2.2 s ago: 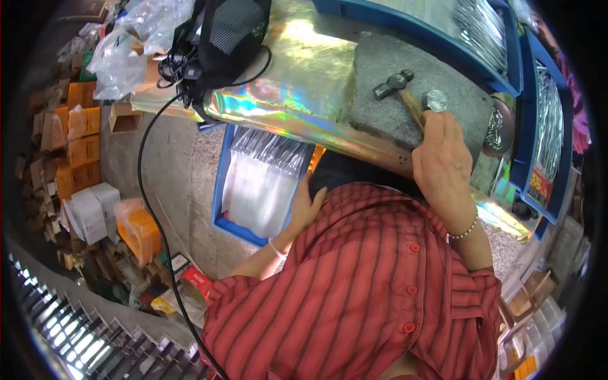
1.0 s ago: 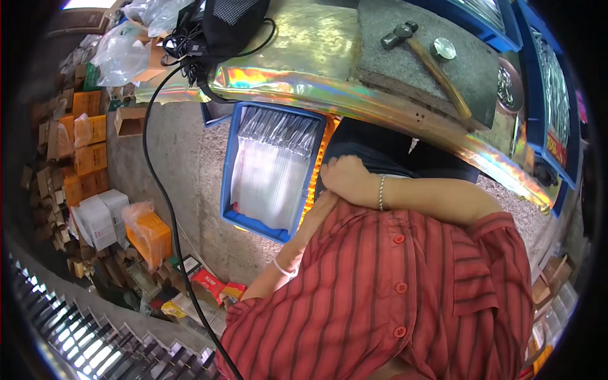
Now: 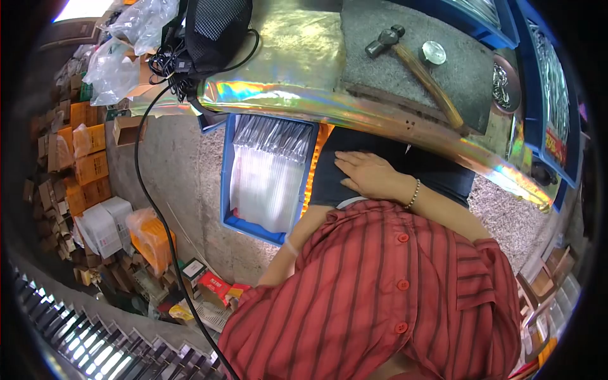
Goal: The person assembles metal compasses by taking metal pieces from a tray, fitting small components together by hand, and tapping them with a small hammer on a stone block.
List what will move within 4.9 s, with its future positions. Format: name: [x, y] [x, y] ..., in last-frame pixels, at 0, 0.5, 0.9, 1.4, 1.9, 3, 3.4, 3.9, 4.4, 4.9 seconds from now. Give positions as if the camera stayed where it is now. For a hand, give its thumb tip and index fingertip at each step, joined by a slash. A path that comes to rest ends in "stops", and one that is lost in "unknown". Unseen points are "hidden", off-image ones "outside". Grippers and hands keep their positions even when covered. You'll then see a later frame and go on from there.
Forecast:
small ball-peen hammer with wooden handle: [416, 70] [416, 70] [416, 70] [415, 69] [529, 101] [508, 81] [492, 95] [483, 89] [478, 90] [533, 106]
round steel anvil disc: [432, 53] [432, 53] [432, 53] [432, 53] [435, 59] [443, 62] stops
left hand: [337, 207]/[341, 193] [303, 186]/[304, 189] [301, 193]/[296, 187] [342, 18]/[346, 9] [433, 62]/[450, 34] [444, 66]/[455, 39] outside [472, 9]/[471, 2] [471, 7]/[465, 2] outside
right hand: [344, 184]/[341, 163] [375, 158]/[381, 157] [425, 171]/[423, 152] [439, 94]/[438, 72] [513, 99]/[513, 88] [514, 81]/[500, 62] [487, 95]/[481, 82] [489, 92]/[483, 81] [481, 94]/[476, 80] [527, 104]/[528, 102]

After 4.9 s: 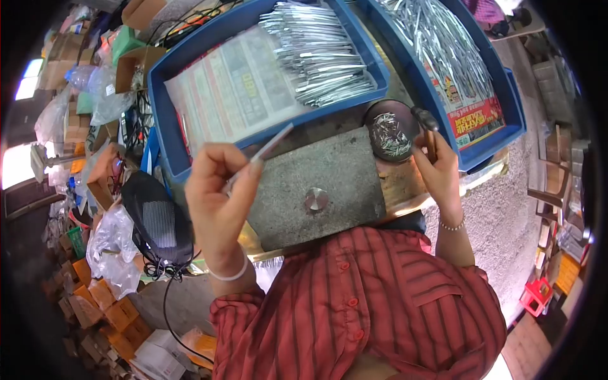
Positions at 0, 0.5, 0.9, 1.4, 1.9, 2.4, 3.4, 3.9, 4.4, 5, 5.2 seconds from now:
small ball-peen hammer with wooden handle: [429, 135] [438, 147] [430, 162] [468, 195] [435, 172] [419, 152] [400, 139] [424, 123] [351, 180] [317, 200] [317, 206]
slim metal compass leg: [260, 157] [248, 216] [256, 220] [254, 219] [252, 225] [254, 222] [250, 222] [254, 221] [259, 210] [270, 213] [269, 214]
left hand: [259, 165]/[247, 162] [248, 220]/[247, 210] [261, 221]/[261, 215] [267, 215]/[268, 209] [270, 216]/[271, 211] [273, 213]/[274, 208] [269, 215]/[271, 207] [272, 218]/[277, 209] [274, 214]/[280, 206] [273, 215]/[281, 209] [272, 219]/[280, 214]
right hand: [418, 150]/[420, 143] [427, 156]/[430, 149] [427, 169]/[432, 164] [457, 194]/[459, 192] [432, 181]/[437, 171] [415, 160]/[419, 152] [397, 148]/[406, 150] [408, 135]/[413, 135] [339, 204]/[342, 197] [307, 226]/[299, 206] [312, 226]/[304, 209]

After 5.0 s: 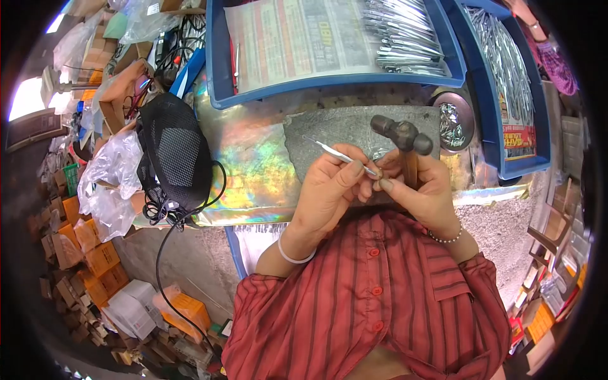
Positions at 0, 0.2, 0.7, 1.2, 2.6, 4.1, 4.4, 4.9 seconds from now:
small ball-peen hammer with wooden handle: [409, 157] [400, 165] [432, 160] [416, 195] [432, 157] [443, 157] [505, 160] [420, 137]
slim metal compass leg: [347, 160] [344, 162] [365, 170] [360, 184] [352, 170] [391, 176] [395, 177] [399, 180]
left hand: [354, 162]/[360, 159] [353, 166]/[360, 163] [367, 171]/[379, 170] [369, 185]/[379, 180] [376, 171]/[375, 165] [380, 177]/[390, 173] stops
right hand: [386, 183]/[381, 160] [386, 187]/[382, 166] [403, 183]/[399, 180] [395, 196]/[404, 183] [428, 176]/[424, 152] [427, 182]/[425, 152] [469, 186]/[490, 146] [432, 165]/[430, 136]

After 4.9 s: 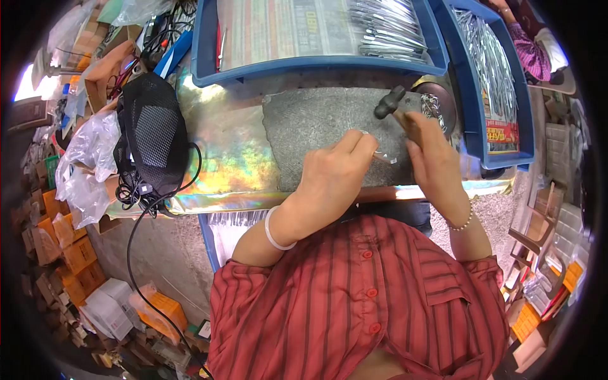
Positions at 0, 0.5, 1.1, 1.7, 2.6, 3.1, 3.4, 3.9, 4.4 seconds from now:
small ball-peen hammer with wooden handle: [402, 118] [402, 125] [402, 125] [402, 125] [436, 152] [458, 149] [459, 179] [441, 182] [492, 193]

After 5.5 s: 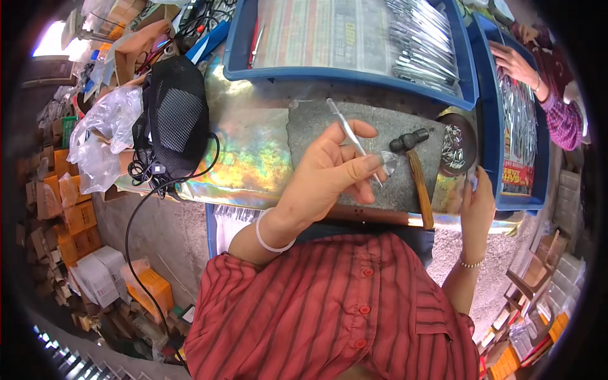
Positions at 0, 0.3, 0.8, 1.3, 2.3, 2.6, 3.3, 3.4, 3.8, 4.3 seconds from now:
slim metal compass leg: [354, 142] [370, 163] [376, 168] [385, 184] [405, 192] [394, 215] [405, 220] [407, 225] [414, 250] [422, 252]
metal compass leg with screw fitting: hidden hidden [463, 238] [392, 223] [414, 191] [396, 217] [409, 222] [410, 226] [417, 253] [425, 253]
left hand: [369, 146]/[373, 136] [379, 165]/[385, 162] [385, 176]/[389, 175] [373, 204]/[384, 186] [397, 205]/[394, 198] [409, 201]/[403, 199] [425, 196]/[416, 199] [426, 203]/[417, 205] [436, 234]/[426, 234] [444, 233]/[434, 234]
right hand: [471, 181]/[480, 165] [470, 179]/[477, 162] [482, 213]/[476, 208] [403, 198]/[400, 182] [403, 197]/[410, 188] [411, 174]/[418, 185] [422, 169]/[429, 184] [424, 177]/[429, 190] [438, 207]/[440, 218] [444, 209]/[444, 220]

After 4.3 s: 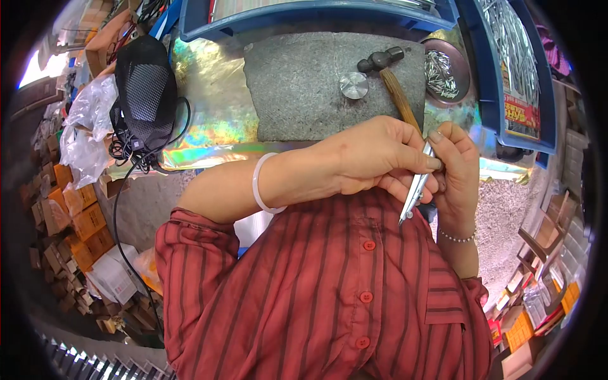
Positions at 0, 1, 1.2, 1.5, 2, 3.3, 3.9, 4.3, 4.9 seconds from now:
slim metal compass leg: [415, 185] [274, 90] [262, 111] [257, 96] [335, 57] [378, 57] [381, 55] [381, 62] [370, 74]
metal compass leg with screw fitting: [419, 187] [278, 88] [263, 111] [257, 95] [336, 56] [380, 57] [383, 55] [382, 62] [372, 74]
left hand: [438, 157]/[427, 161] [258, 92]/[254, 95] [260, 115]/[260, 113] [256, 97]/[261, 92] [335, 63]/[336, 61] [387, 59]/[378, 54] [390, 55]/[382, 54] [383, 59]/[383, 66] [371, 74]/[373, 79]
right hand: [435, 130]/[439, 145] [315, 84]/[308, 66] [260, 82]/[263, 85] [251, 63]/[259, 67] [335, 28]/[338, 35] [387, 26]/[371, 28] [388, 27]/[376, 30] [380, 32]/[379, 41] [368, 42]/[367, 50]

